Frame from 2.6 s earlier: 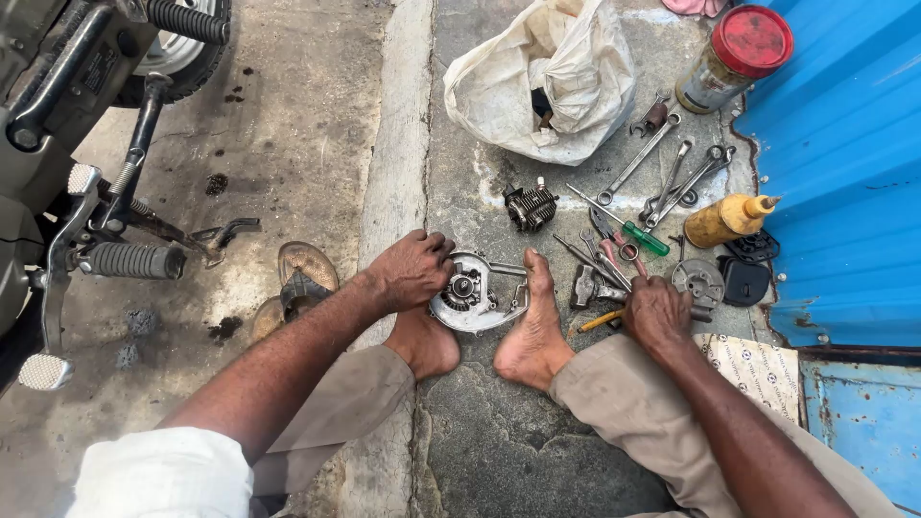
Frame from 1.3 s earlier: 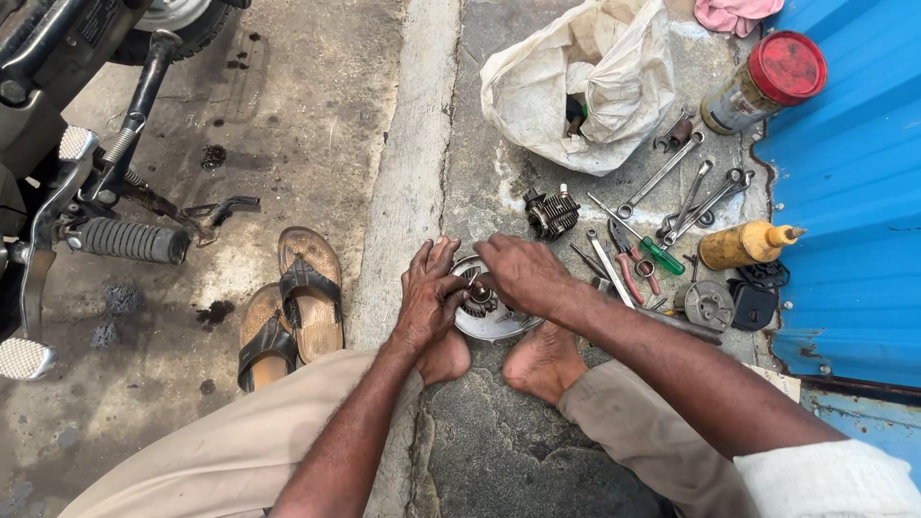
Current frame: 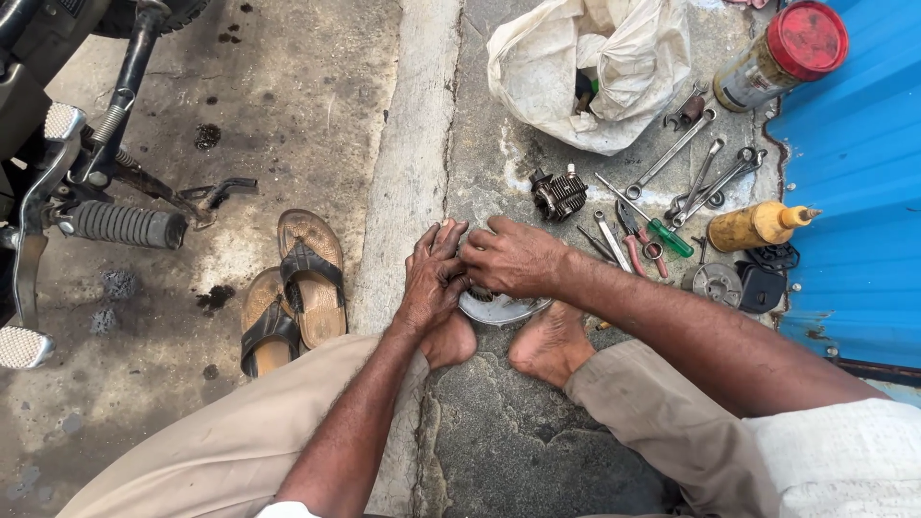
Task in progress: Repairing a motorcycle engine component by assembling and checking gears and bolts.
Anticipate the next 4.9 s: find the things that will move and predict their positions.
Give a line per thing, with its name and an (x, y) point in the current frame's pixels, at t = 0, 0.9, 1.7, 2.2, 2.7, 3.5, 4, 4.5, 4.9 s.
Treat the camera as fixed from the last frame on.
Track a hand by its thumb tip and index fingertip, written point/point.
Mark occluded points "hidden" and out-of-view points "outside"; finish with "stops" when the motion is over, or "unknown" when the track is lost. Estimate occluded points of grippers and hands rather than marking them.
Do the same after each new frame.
right hand: (484, 290)/(494, 272) (473, 278)/(495, 271) (472, 270)/(491, 272) (464, 284)/(487, 288) (492, 259)/(492, 246) (475, 284)/(492, 279) (471, 278)/(496, 276) (494, 295)/(499, 280) (494, 272)/(473, 264)

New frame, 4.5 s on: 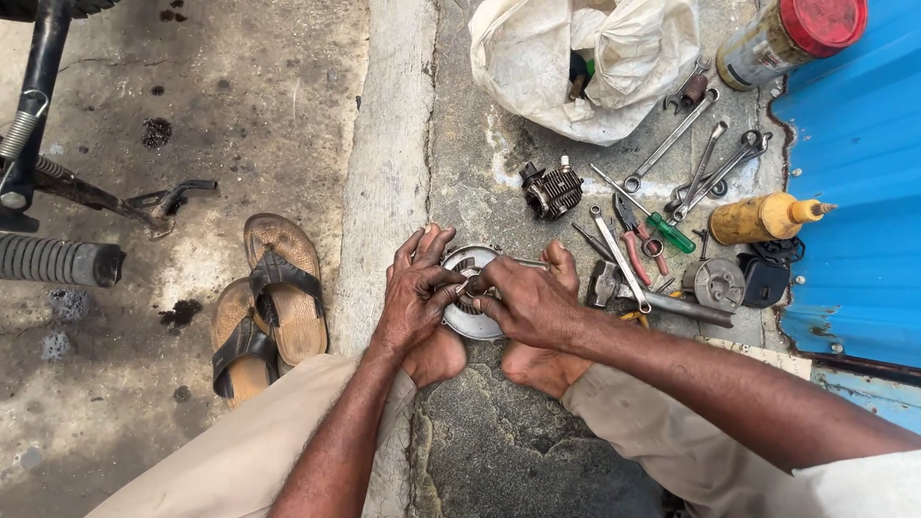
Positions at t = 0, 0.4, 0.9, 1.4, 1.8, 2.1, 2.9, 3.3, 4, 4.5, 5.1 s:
silver engine casing with gear: (479, 294) (478, 297) (479, 296) (478, 293) (482, 297) (478, 298) (490, 292) (494, 286) (500, 285) (505, 294) (505, 294)
L-shaped steel hex key: (465, 285) (463, 286) (462, 286) (460, 287) (458, 283) (456, 281) (452, 273) (462, 269) (467, 258) (475, 255) (520, 286)
left hand: (465, 293)/(466, 281) (465, 300)/(467, 284) (466, 298)/(465, 285) (469, 293)/(469, 279) (469, 298)/(468, 281) (459, 292)/(469, 275) (469, 292)/(464, 279) (473, 290)/(471, 275) (481, 280)/(465, 267) (503, 276)/(496, 261) (514, 271)/(522, 265)
right hand: (483, 308)/(488, 290) (481, 281)/(458, 271) (463, 286)/(482, 286) (462, 297)/(487, 292) (467, 267)/(478, 257) (476, 311)/(483, 296) (643, 260)/(639, 245) (672, 287)/(671, 272) (692, 295)/(689, 281) (615, 317)/(610, 296) (549, 330)/(551, 324)

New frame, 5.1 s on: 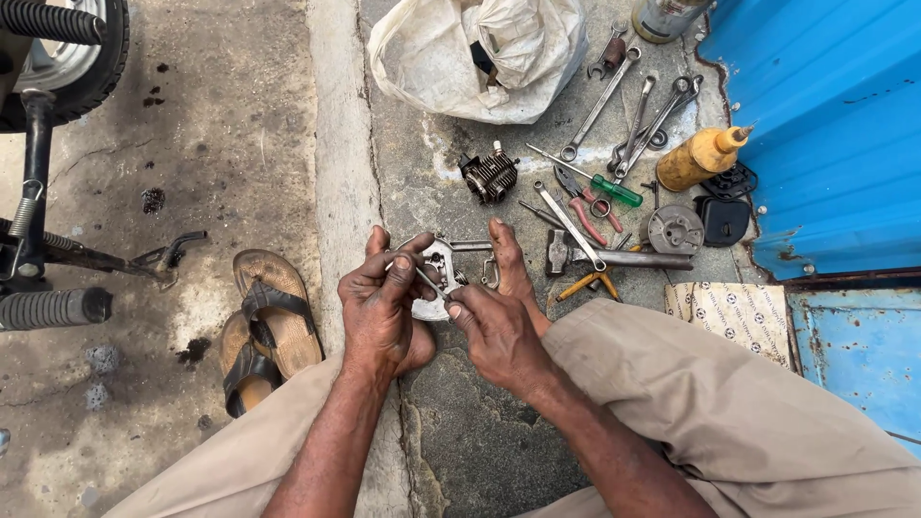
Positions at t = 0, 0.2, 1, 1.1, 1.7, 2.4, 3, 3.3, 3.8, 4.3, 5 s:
L-shaped steel hex key: (419, 272) (415, 268) (315, 268) (318, 269) (343, 265) (404, 273) (445, 278) (444, 277) (440, 288) (445, 285) hidden
left hand: (407, 260)/(421, 254) (400, 251)/(406, 235) (299, 254)/(308, 247) (300, 257)/(310, 249) (332, 252)/(341, 244) (437, 258)/(441, 249) (439, 288)/(442, 277) (420, 275)/(424, 257) (418, 283)/(432, 270) (424, 291)/(437, 277) (438, 298)/(443, 280)
right hand: (453, 306)/(456, 301) (449, 296)/(451, 296) (475, 238)/(472, 223) (486, 214)/(485, 204) (630, 231)/(635, 224) (428, 257)/(430, 246) (447, 284)/(456, 282) (456, 280)/(465, 275) (444, 290)/(453, 288) (447, 289)/(459, 287) (440, 303)/(456, 291)

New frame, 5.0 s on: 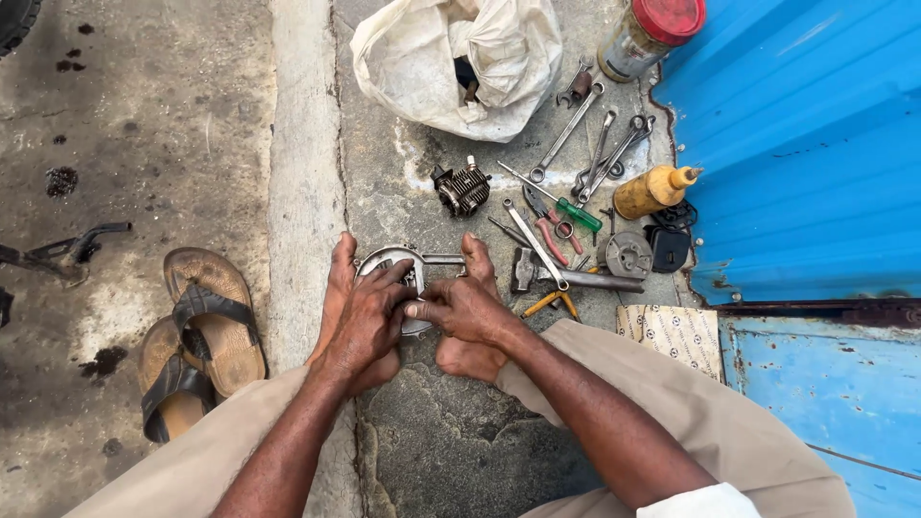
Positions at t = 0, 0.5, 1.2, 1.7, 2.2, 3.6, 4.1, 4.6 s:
silver engine casing with gear: (400, 283) (406, 292) (401, 294) (403, 296) (404, 290) (410, 269) (413, 278) (425, 286)
silver ring spanner: (535, 245) (521, 233) (436, 355) (435, 352) (443, 340) (400, 198) (441, 217) (462, 250)
L-shaped steel hex key: hidden hidden (432, 301) (429, 305) (429, 305) (412, 259) (414, 258) (408, 245)
left hand: (411, 310)/(416, 290) (412, 306)/(421, 291) (419, 301)/(423, 283) (420, 307)/(423, 289) (426, 304)/(429, 285) (421, 294)/(406, 288) (423, 296)/(400, 258) (419, 294)/(401, 251)
right hand: (413, 315)/(426, 302) (532, 257)/(534, 239) (421, 390)/(432, 351) (425, 384)/(431, 343) (439, 356)/(442, 331) (423, 221)/(406, 219) (445, 230)/(431, 225) (477, 265)/(469, 256)

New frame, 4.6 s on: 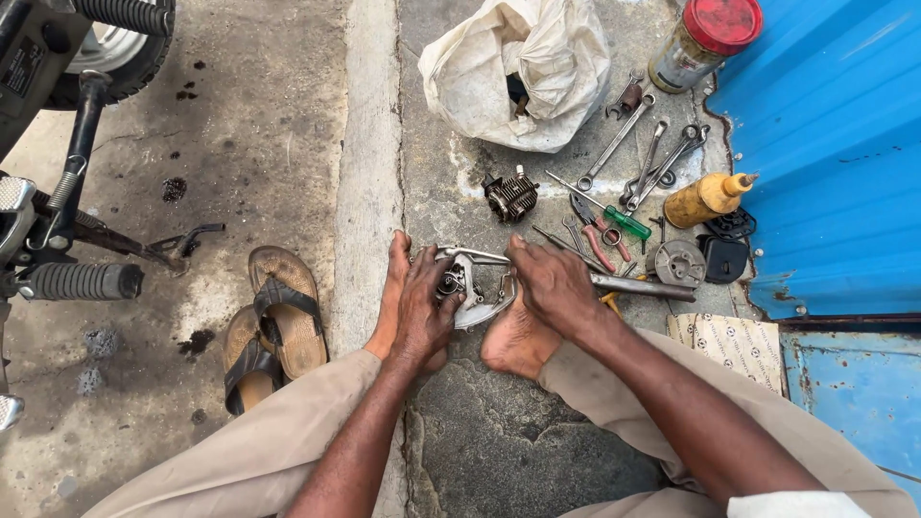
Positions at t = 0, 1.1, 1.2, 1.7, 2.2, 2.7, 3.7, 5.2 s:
silver engine casing with gear: (466, 288) (455, 281) (456, 284) (447, 275) (445, 267) (465, 286) (463, 276) (482, 268)
silver ring spanner: (504, 260) (583, 255) (595, 264) (579, 243) stops
left hand: (462, 299)/(448, 259) (452, 292)/(449, 275) (456, 293)/(450, 286) (452, 301)/(452, 286) (458, 288)/(455, 281) (461, 311)/(449, 281) (445, 281)/(448, 258) (484, 299)/(484, 283)
right hand: (517, 275)/(510, 267) (600, 275)/(597, 274) (591, 272)/(593, 265) (454, 293)/(471, 291) (467, 279)/(470, 267) (511, 285)/(498, 261) (472, 256)/(498, 280) (497, 292)/(495, 285)

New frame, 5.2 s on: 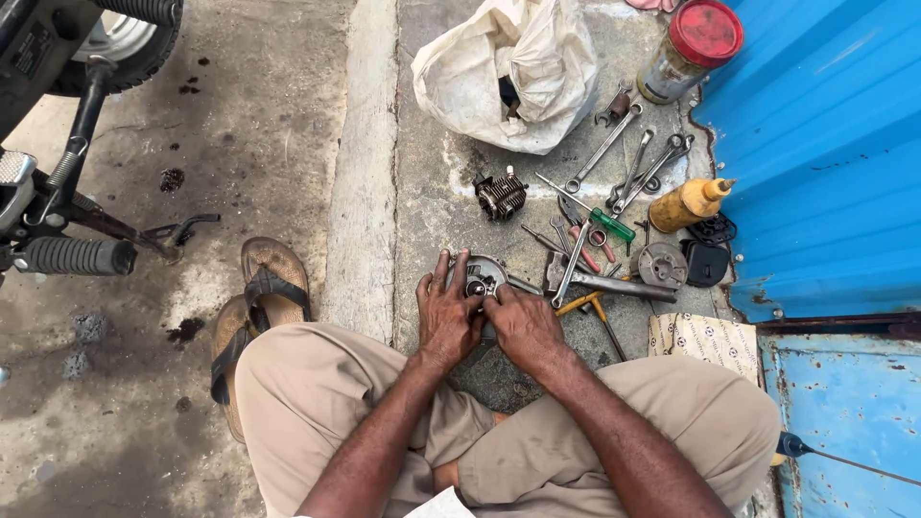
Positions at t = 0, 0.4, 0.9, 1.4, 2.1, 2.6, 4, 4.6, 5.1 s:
dirty grey rag: hidden hidden hidden hidden hidden hidden (785, 310) (652, 271) (652, 271)
right hand: (497, 312)/(495, 305) (489, 312)/(500, 314) (495, 307)/(507, 308) (505, 310)/(504, 300) (507, 299)/(509, 281) (509, 309)/(494, 299) (780, 319)/(812, 310) (486, 306)/(501, 313) (506, 294)/(523, 310)

